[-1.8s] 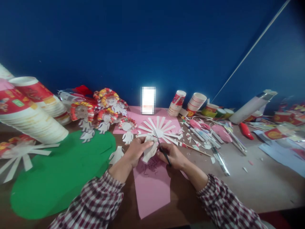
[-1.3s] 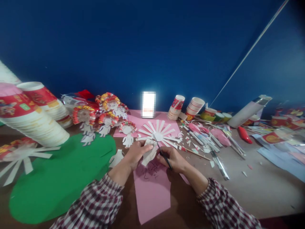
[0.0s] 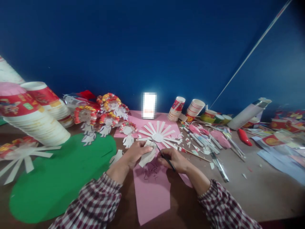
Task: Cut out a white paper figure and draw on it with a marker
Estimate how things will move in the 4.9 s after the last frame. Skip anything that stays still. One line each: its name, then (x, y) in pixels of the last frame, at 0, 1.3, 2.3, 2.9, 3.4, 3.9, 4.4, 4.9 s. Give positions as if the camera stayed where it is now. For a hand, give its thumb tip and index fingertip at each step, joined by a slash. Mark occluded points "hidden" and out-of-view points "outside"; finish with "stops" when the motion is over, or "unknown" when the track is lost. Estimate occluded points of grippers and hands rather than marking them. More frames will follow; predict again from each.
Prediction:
white paper figure: (149, 155) (147, 157) (147, 156) (149, 152) (154, 139) (151, 139) (147, 139) (146, 142)
black-handled scissors: (162, 154) (162, 157) (162, 156) (161, 153) (165, 147) (162, 149) (159, 150) (159, 153)
left hand: (155, 148)/(152, 149) (154, 151)/(153, 152) (154, 151)/(153, 152) (154, 144)/(153, 147) (149, 137)/(152, 138) (155, 142)/(152, 145) (153, 141)/(146, 144) (155, 144)/(151, 148)
right hand: (158, 161)/(159, 163) (158, 164)/(159, 165) (157, 165)/(159, 166) (156, 161)/(159, 162) (158, 149)/(160, 154) (155, 153)/(156, 156) (153, 157)/(154, 159) (151, 159)/(154, 160)

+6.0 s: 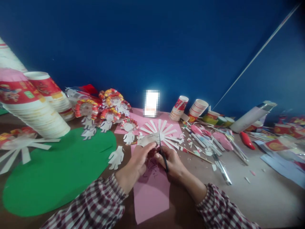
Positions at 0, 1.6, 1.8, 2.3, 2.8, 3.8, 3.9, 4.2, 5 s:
left hand: (158, 143)/(155, 146) (160, 142)/(156, 146) (159, 142)/(155, 145) (158, 141)/(151, 144) (157, 142)/(151, 144) (154, 140)/(149, 143) (153, 140)/(148, 144) (152, 140)/(149, 142) (150, 136)/(147, 141)

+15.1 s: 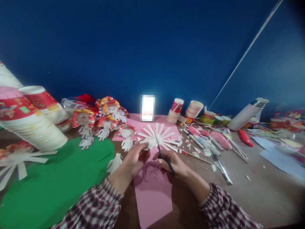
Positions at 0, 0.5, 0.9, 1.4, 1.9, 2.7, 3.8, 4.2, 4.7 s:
white paper figure: (149, 143) (150, 144) (149, 144) (151, 145) (153, 147) stops
left hand: (149, 143)/(144, 144) (152, 145)/(149, 144) (154, 143)/(149, 143) (154, 144)/(150, 144) (153, 143)/(151, 146) (154, 144)/(152, 146) (155, 144)/(154, 147) (155, 146)/(153, 149) (153, 144)/(153, 146)

